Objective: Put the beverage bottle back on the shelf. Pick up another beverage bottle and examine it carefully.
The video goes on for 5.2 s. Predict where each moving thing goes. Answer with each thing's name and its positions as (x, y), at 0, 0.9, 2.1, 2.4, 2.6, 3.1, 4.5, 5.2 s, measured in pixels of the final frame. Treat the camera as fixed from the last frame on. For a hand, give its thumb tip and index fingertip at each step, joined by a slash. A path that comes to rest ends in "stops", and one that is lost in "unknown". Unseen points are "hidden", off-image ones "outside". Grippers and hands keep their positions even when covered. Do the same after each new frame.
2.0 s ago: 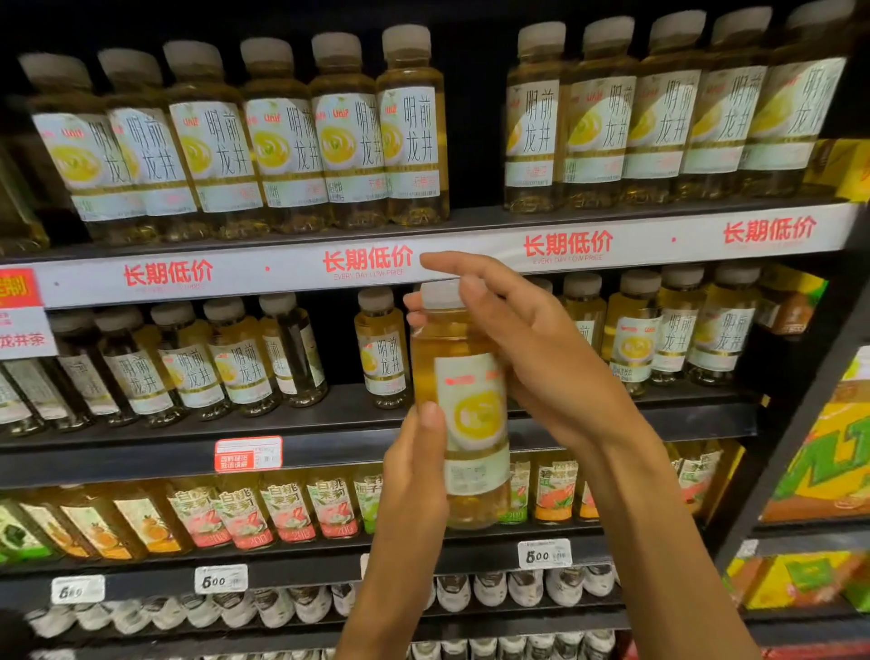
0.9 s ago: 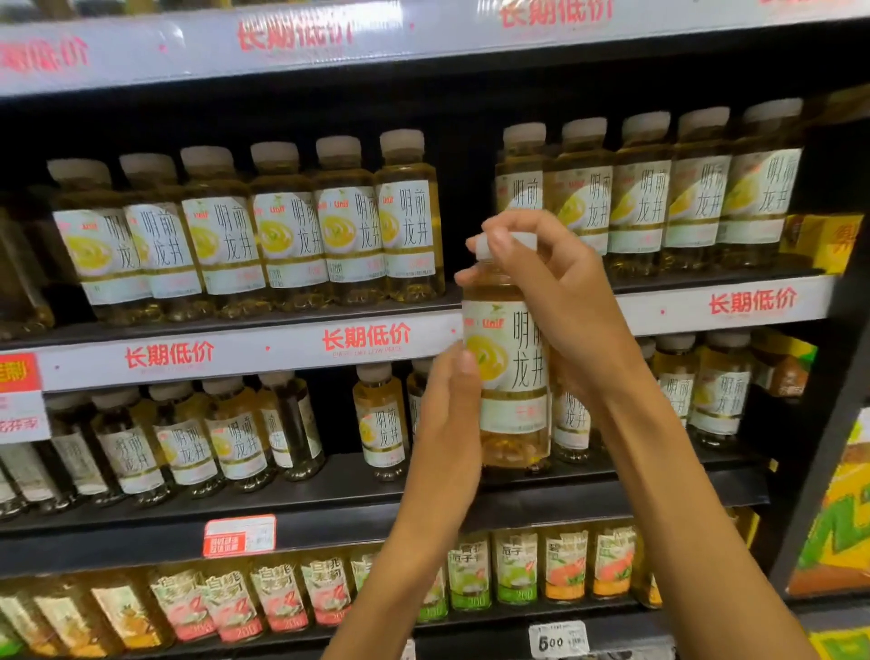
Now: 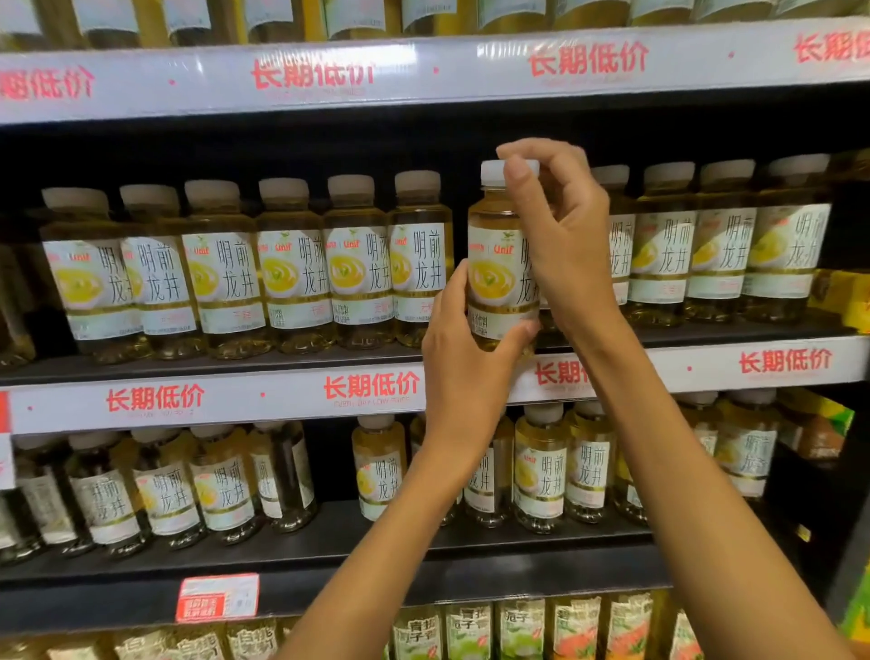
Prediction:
white-capped green tea bottle: (503, 256) (491, 252) (480, 256) stops
white-capped green tea bottle: (541, 254) (541, 254) (641, 256) (678, 384) (664, 461) (657, 570) outside outside
left hand: (535, 318)/(472, 256) (521, 313)/(455, 262) (626, 325)/(548, 272) (719, 420)/(684, 394) (637, 452)/(687, 458) (627, 556)/(695, 580) (632, 654)/outside (620, 643)/(652, 621)
right hand: (509, 169)/(499, 158) (498, 187)/(509, 161) (658, 182)/(660, 156) (651, 258)/(611, 245) (649, 314)/(589, 325) (644, 413)/(583, 419) (702, 531)/(643, 502) (696, 527)/(620, 506)

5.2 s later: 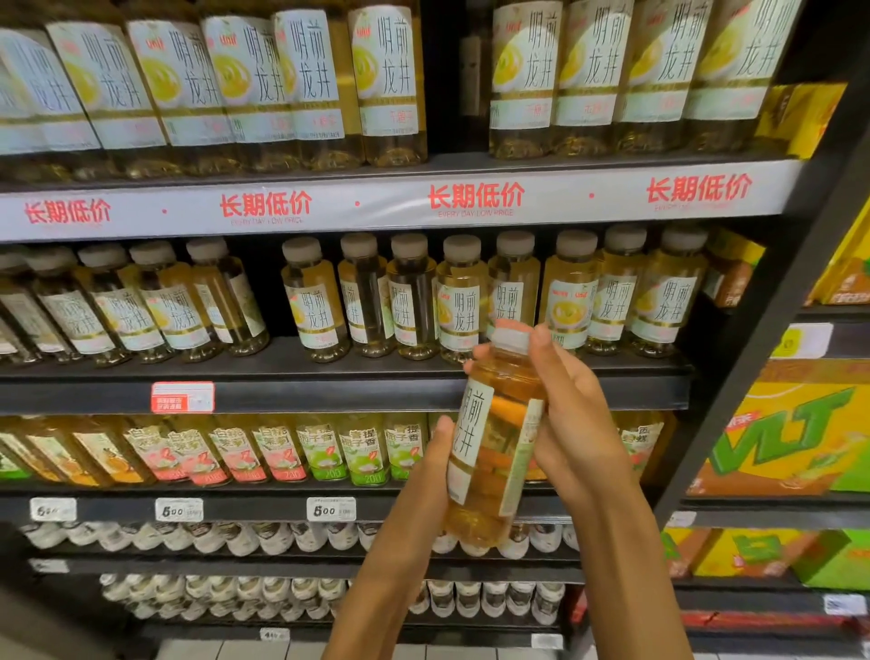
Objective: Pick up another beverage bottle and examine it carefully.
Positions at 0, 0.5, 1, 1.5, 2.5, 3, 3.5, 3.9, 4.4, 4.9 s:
white-capped green tea bottle: (493, 438) (507, 458) (505, 455) (493, 444) (536, 430) (528, 432) (522, 435) (532, 390) (518, 401) (543, 422)
left hand: (454, 417)/(507, 415) (455, 418)/(522, 448) (464, 417)/(535, 455) (457, 406)/(530, 449) (545, 421)/(583, 443) (524, 421)/(579, 458) (483, 401)/(547, 428) (554, 456)/(525, 384) (549, 457)/(519, 365) (561, 483)/(543, 434)
right hand: (535, 329)/(490, 321) (536, 328)/(498, 322) (537, 336)/(503, 317) (537, 326)/(497, 309) (547, 328)/(510, 333) (532, 335)/(490, 355) (529, 338)/(513, 323) (573, 324)/(563, 286) (546, 380)/(516, 306) (602, 309)/(551, 290)

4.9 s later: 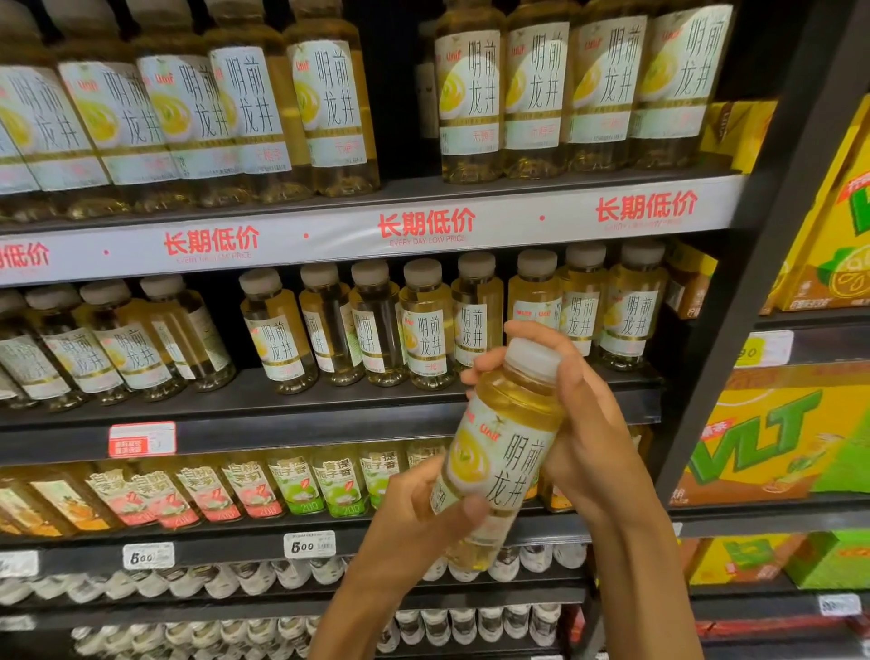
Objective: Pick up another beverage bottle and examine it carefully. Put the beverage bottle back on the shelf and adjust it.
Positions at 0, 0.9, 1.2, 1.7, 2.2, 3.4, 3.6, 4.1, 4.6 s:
white-capped green tea bottle: (498, 456) (489, 448) (478, 482) (473, 495) (473, 474) (511, 447) (500, 438) (496, 395) (476, 139)
left hand: (513, 524)/(506, 464) (458, 444)/(502, 445) (435, 445)/(510, 487) (427, 449)/(497, 483) (435, 444)/(500, 465) (491, 440)/(561, 468) (494, 461)/(527, 454) (529, 457)/(499, 380) (491, 231)/(448, 149)
right hand: (547, 338)/(501, 318) (518, 352)/(490, 341) (521, 352)/(478, 345) (498, 359)/(459, 348) (507, 356)/(468, 345) (538, 346)/(487, 361) (546, 333)/(506, 325) (529, 328)/(503, 280) outside

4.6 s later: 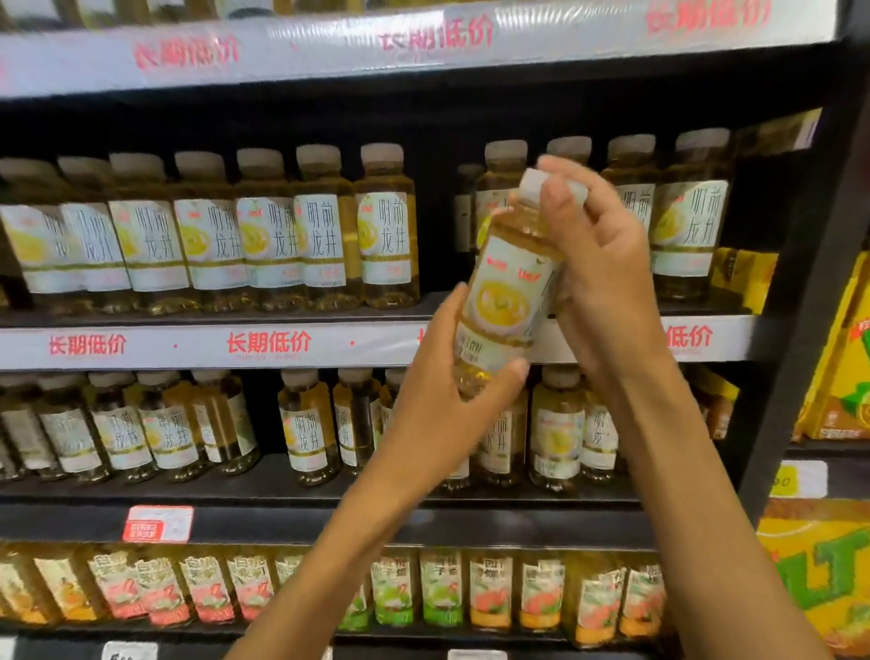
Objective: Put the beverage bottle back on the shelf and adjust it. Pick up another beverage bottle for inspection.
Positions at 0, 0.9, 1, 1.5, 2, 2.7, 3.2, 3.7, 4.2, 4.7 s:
white-capped green tea bottle: (513, 283) (452, 225) stops
white-capped green tea bottle: (500, 204) (500, 204) (500, 204) (504, 222) (521, 215) (512, 348) (495, 483) (486, 504) (491, 495) (502, 490)
left hand: (523, 358)/(486, 284) (465, 274)/(427, 218) (461, 274)/(424, 215) (457, 283)/(429, 220) (491, 290)/(477, 239) (528, 407)/(522, 360) (454, 454)/(541, 510) (453, 473)/(533, 524) (449, 459)/(528, 497) (460, 474)/(520, 488)
right hand: (543, 187)/(532, 164) (454, 158)/(466, 131) (451, 157)/(466, 131) (488, 156)/(509, 180) (507, 192)/(548, 131) (500, 234)/(489, 214) (506, 364)/(469, 367) (492, 363)/(452, 373) (499, 351)/(462, 364) (497, 353)/(478, 356)

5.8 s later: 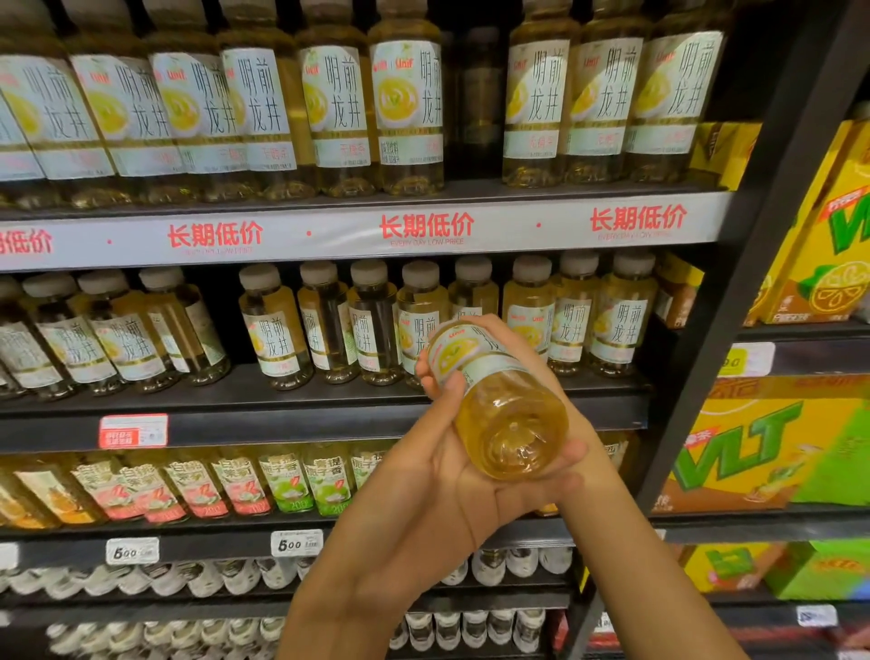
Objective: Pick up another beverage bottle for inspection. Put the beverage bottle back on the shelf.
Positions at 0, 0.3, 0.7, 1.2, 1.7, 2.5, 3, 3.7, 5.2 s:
white-capped green tea bottle: (475, 390) (477, 397) (459, 390) (479, 368) (477, 348) (469, 358) (492, 252) (507, 52) (475, 89)

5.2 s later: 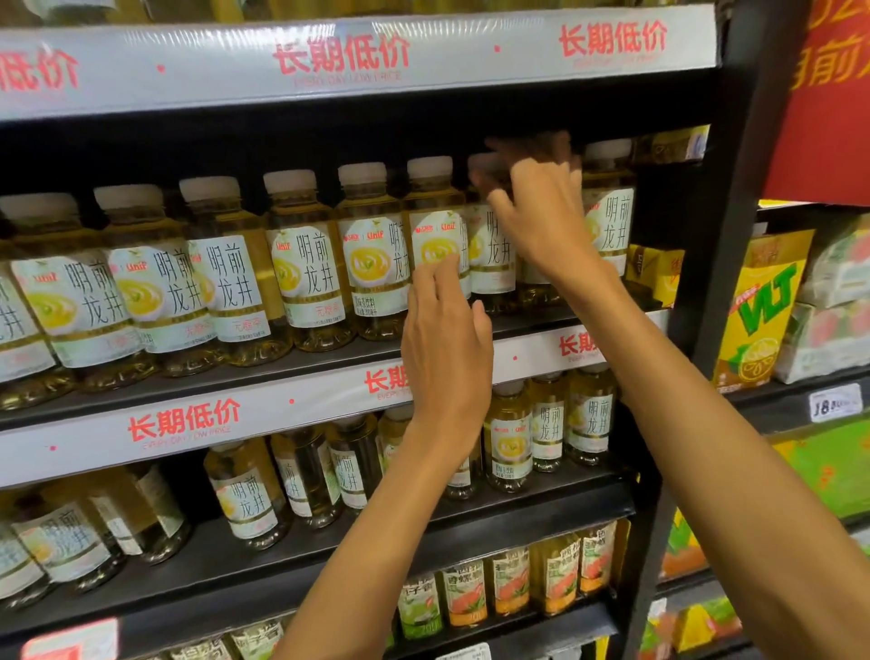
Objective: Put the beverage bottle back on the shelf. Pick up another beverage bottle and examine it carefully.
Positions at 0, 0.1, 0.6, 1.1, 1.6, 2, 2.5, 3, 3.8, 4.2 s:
white-capped green tea bottle: (492, 238) (493, 237) (520, 233) (587, 372) (559, 410) (544, 432) (525, 436) (534, 456) (547, 477) (556, 468)
left hand: (474, 296)/(451, 248) (479, 295)/(457, 248) (549, 302)/(489, 247) (641, 405)/(614, 390) (536, 431)/(576, 409) (529, 440)/(623, 468) (489, 441)/(586, 463) (514, 477)/(564, 469) (579, 524)/(597, 513) (614, 571)/(569, 489)
right hand: (488, 173)/(501, 186) (488, 174)/(509, 190) (536, 172)/(537, 137) (578, 255)/(544, 265) (538, 294)/(509, 301) (537, 303)/(492, 319) (520, 299)/(475, 328) (497, 331)/(480, 352) (520, 371)/(484, 377) (555, 452)/(529, 359)

